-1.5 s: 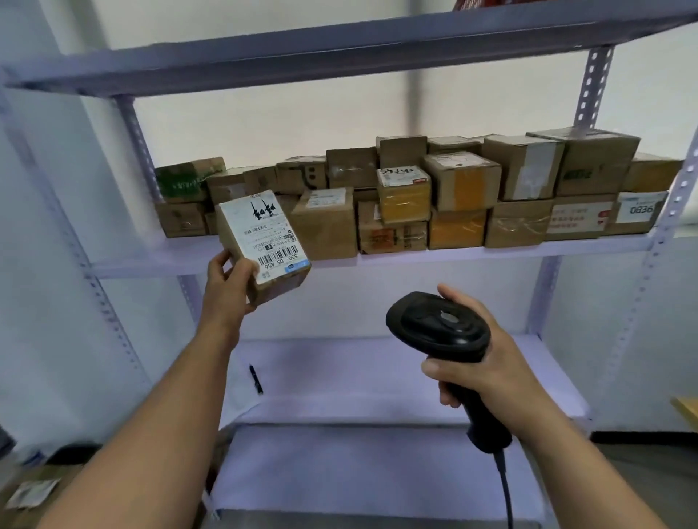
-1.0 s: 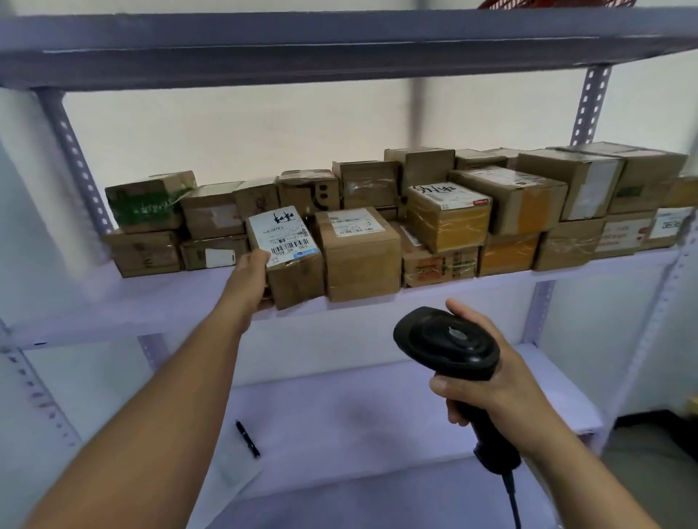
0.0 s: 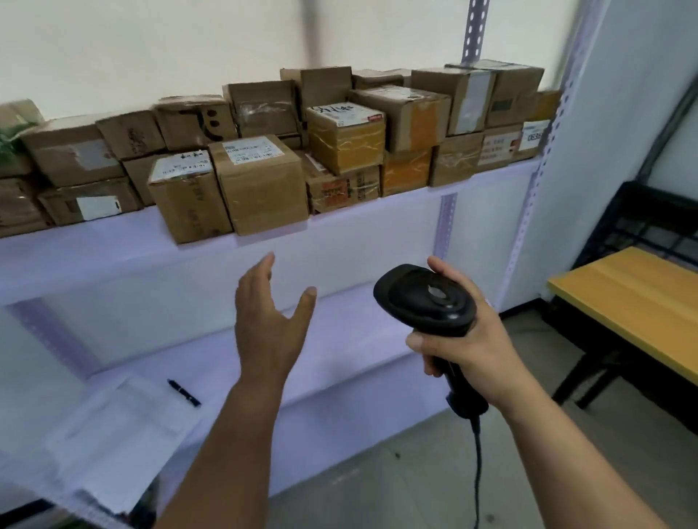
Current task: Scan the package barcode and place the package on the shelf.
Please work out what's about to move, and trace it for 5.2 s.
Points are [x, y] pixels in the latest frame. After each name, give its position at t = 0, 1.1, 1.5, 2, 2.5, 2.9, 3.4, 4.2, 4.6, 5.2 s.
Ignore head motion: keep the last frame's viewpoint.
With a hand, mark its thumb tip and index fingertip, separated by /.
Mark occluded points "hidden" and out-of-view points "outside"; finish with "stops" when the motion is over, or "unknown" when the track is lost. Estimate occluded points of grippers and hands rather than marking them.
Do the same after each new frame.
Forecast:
black handheld barcode scanner: [434, 316] outside hidden hidden hidden hidden hidden outside outside hidden
left hand: [307, 288]/[270, 255] outside outside outside outside outside outside outside outside outside
right hand: [404, 348]/[423, 263] outside unknown

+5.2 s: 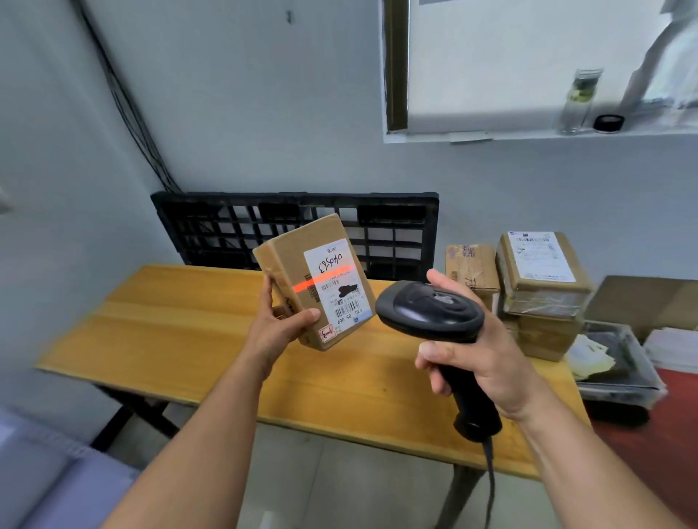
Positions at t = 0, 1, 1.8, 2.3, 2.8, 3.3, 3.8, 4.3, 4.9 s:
black handheld barcode scanner: [440, 329] [349, 451] outside hidden hidden hidden hidden hidden hidden
cardboard box with black lettering and handwritten 040563 label: [315, 281] [120, 377] outside hidden hidden hidden hidden hidden hidden
left hand: [324, 315]/[274, 269] [141, 428]/[37, 394] outside unknown
right hand: [414, 356]/[427, 271] outside/[312, 364] outside unknown

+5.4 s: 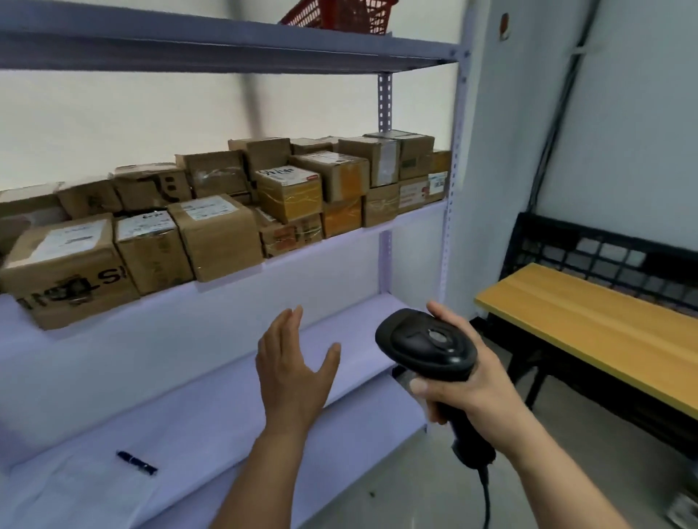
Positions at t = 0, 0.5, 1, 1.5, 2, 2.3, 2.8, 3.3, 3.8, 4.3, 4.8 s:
black handheld barcode scanner: [436, 360] outside outside outside outside outside outside outside outside outside outside
left hand: [336, 342]/[300, 309] [570, 365]/[507, 319] outside/[692, 321] outside outside outside outside outside outside outside outside
right hand: [409, 394]/[423, 306] [674, 440]/[687, 336] outside outside outside outside outside outside outside outside outside

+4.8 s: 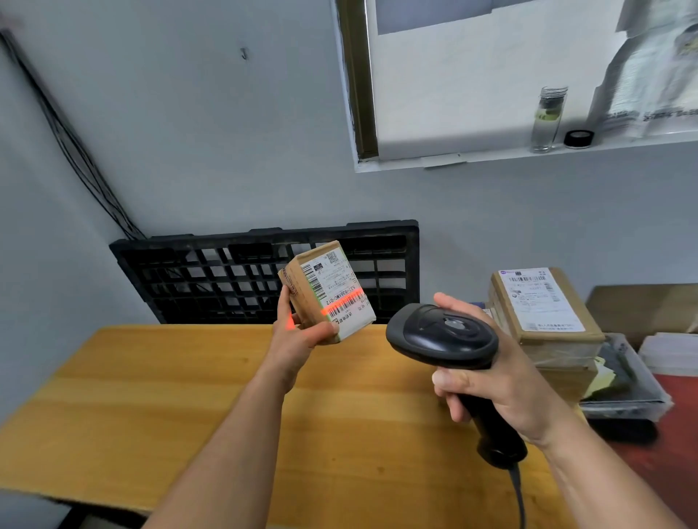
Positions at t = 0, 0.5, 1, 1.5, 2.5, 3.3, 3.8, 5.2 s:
black handheld barcode scanner: [454, 352] [458, 352] [378, 411] outside hidden hidden hidden hidden
narrow printed cardboard box with green-edged label: [328, 292] [323, 304] [240, 401] outside hidden hidden hidden hidden
left hand: [343, 333]/[293, 282] [343, 344]/[288, 299] [262, 452]/[192, 411] outside unknown
right hand: [430, 382]/[434, 291] [429, 381]/[438, 294] [359, 470]/[345, 351] outside unknown

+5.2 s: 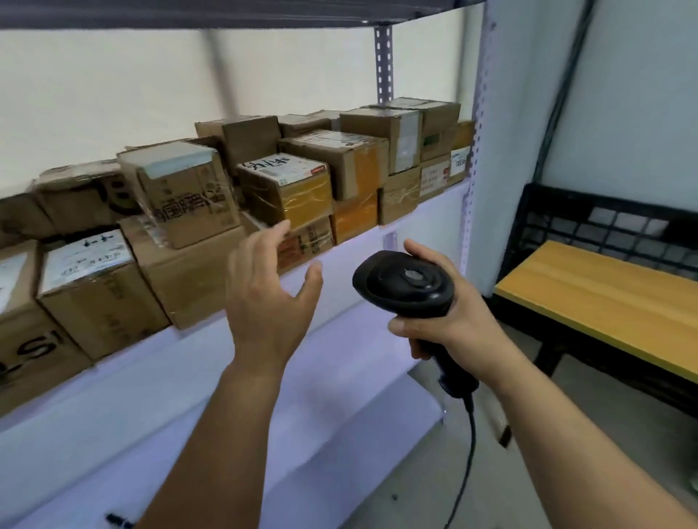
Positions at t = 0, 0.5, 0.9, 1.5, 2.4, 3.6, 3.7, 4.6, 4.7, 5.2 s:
black handheld barcode scanner: [413, 298] [631, 356] outside outside outside outside outside outside outside outside
left hand: [314, 258]/[285, 226] [483, 340]/[452, 311] [686, 367]/[642, 317] outside outside outside outside outside outside outside
right hand: [391, 328]/[401, 245] [589, 385]/[623, 295] outside outside outside outside outside outside outside outside

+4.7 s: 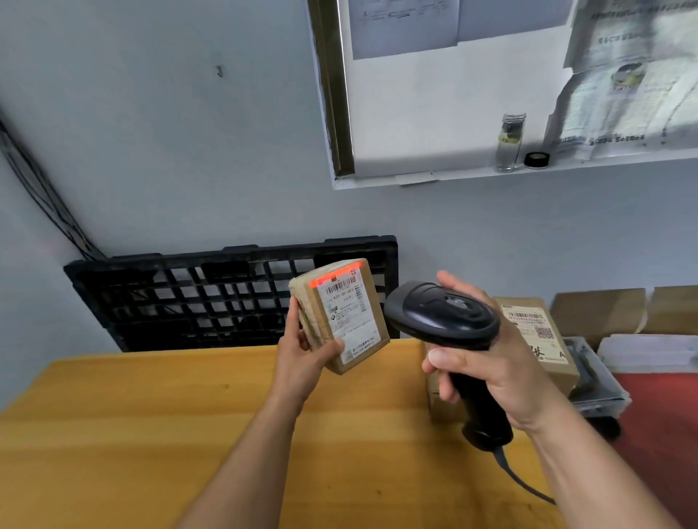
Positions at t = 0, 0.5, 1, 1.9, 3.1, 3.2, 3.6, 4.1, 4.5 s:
black handheld barcode scanner: [453, 334] [476, 342] [510, 353] outside hidden hidden hidden hidden hidden
taped cardboard box with purple-dotted white label: [340, 315] [347, 311] [359, 327] outside hidden hidden hidden hidden hidden
left hand: [341, 346]/[296, 294] [348, 342]/[302, 289] [360, 359]/[313, 309] outside unknown
right hand: [431, 361]/[435, 271] [451, 370]/[452, 279] [490, 381]/[483, 293] outside/[346, 525] unknown

